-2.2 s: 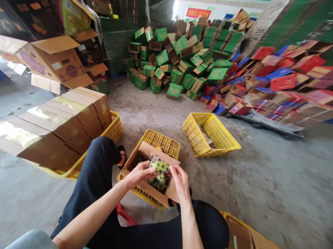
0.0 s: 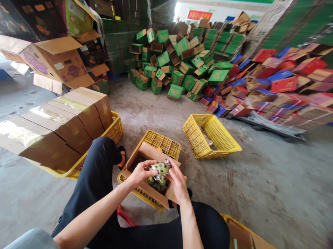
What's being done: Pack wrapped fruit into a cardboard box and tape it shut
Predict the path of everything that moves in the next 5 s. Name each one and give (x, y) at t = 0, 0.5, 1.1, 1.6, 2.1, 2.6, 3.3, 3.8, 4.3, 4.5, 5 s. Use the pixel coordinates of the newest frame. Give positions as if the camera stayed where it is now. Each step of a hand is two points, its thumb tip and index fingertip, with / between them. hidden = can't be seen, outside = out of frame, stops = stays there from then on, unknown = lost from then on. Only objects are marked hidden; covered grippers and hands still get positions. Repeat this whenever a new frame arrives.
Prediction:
green fruit in dotted plastic wrap: hidden hidden hidden hidden (148, 161) (160, 168) stops
left hand: (159, 172)/(158, 162) (155, 172)/(155, 159) (147, 169)/(148, 169) (139, 168)/(143, 170) (141, 154)/(142, 155) (154, 162)/(154, 158) (158, 167)/(159, 161) (157, 164)/(157, 158) (157, 166)/(158, 163) (156, 165)/(158, 162) (154, 161)/(157, 161)
right hand: (170, 168)/(170, 158) (168, 169)/(166, 166) (166, 169)/(165, 169) (165, 169)/(164, 170) (162, 163)/(156, 162) (169, 169)/(168, 169) (173, 167)/(167, 164) (164, 173)/(166, 163) (169, 168)/(167, 165) (171, 168)/(169, 166) (172, 170)/(170, 167)

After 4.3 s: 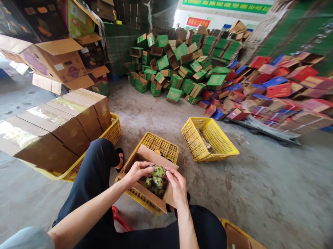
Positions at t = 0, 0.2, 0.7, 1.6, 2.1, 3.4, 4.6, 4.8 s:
green fruit in dotted plastic wrap: (159, 172) (159, 171) (159, 170) (157, 171) (168, 168) (158, 179) hidden hidden
left hand: (155, 169)/(156, 165) (154, 168)/(156, 165) (153, 163)/(155, 164) (154, 171)/(153, 158) (150, 168)/(152, 166) (148, 173)/(149, 173) (152, 166)/(149, 169) (156, 165)/(152, 170)
right hand: (167, 171)/(165, 168) (169, 170)/(167, 168) (170, 172)/(168, 170) (163, 174)/(163, 167) (173, 170)/(174, 167) (139, 184)/(135, 186) (168, 172)/(165, 166) (162, 173)/(161, 172)

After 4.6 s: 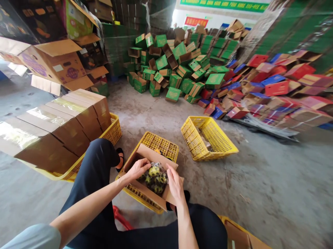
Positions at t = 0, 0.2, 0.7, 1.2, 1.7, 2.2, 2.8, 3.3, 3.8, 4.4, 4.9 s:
green fruit in dotted plastic wrap: (156, 170) (155, 172) (161, 171) (163, 170) (162, 171) (163, 170) (160, 171) (162, 171) (162, 173) (163, 174) (163, 178)
left hand: (151, 164)/(149, 168) (155, 164)/(152, 169) (153, 164)/(150, 166) (154, 161)/(150, 164) (154, 158)/(152, 157) (158, 175)/(161, 160) (154, 159)/(149, 170) (155, 163)/(153, 166) (155, 163)/(153, 168) (158, 171)/(158, 159) (143, 169)/(148, 159)
right hand: (167, 170)/(165, 164) (161, 171)/(160, 170) (168, 168)/(168, 170) (173, 167)/(172, 171) (172, 167)/(172, 171) (171, 166)/(171, 170) (168, 167)/(165, 167) (171, 167)/(168, 170) (172, 167)/(171, 172) (170, 167)/(167, 172) (171, 169)/(170, 168)

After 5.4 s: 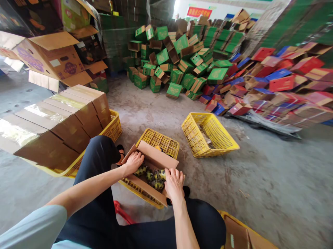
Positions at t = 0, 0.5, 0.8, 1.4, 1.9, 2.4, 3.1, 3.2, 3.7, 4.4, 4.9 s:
green fruit in dotted plastic wrap: (140, 170) (136, 164) (136, 164) (136, 164) (136, 164) hidden hidden hidden hidden hidden hidden
green fruit in dotted plastic wrap: hidden (162, 174) (160, 172) (161, 171) (161, 170) (160, 166) (161, 168) (162, 169) (162, 168) (162, 168) (161, 165)
left hand: (140, 162)/(142, 161) (149, 178)/(158, 162) (158, 178)/(162, 167) (156, 162)/(159, 167) (156, 161)/(157, 159) (156, 165)/(155, 156) (154, 160)/(156, 164) (156, 163)/(158, 165) (155, 163)/(156, 166) (155, 161)/(151, 166) (154, 159)/(151, 165)
right hand: (170, 180)/(165, 171) (165, 174)/(164, 169) (169, 166)/(163, 167) (170, 165)/(169, 175) (172, 165)/(171, 175) (169, 165)/(169, 160) (170, 166)/(168, 167) (171, 166)/(170, 169) (173, 165)/(171, 169) (174, 164)/(171, 165) (168, 166)/(167, 159)

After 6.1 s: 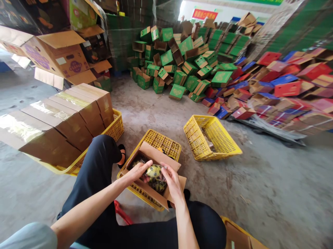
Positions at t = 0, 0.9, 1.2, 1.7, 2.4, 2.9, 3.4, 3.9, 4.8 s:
left hand: (153, 160)/(155, 175) (156, 165)/(155, 165) (157, 165)/(155, 169) (157, 172)/(158, 164) (157, 167)/(155, 169) (158, 172)/(157, 166) (158, 171)/(157, 166) (156, 166)/(155, 168) (153, 159)/(153, 168)
right hand: (162, 167)/(160, 163) (170, 167)/(162, 164) (165, 169)/(161, 165) (167, 167)/(163, 167) (167, 167)/(162, 166) (167, 167)/(163, 166) (171, 166)/(164, 165) (170, 167)/(163, 165) (168, 170)/(164, 164)

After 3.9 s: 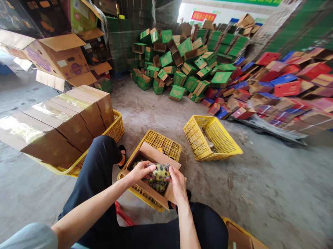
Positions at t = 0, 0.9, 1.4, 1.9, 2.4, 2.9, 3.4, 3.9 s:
left hand: (156, 166)/(156, 168) (153, 159)/(153, 168) (157, 167)/(158, 167) (154, 161)/(155, 168) stops
right hand: (170, 167)/(164, 165) (168, 170)/(164, 164) (170, 167)/(166, 168) (169, 166)/(165, 169) (164, 169)/(162, 164) (163, 172)/(164, 162) (159, 176)/(162, 162) (162, 174)/(162, 165)

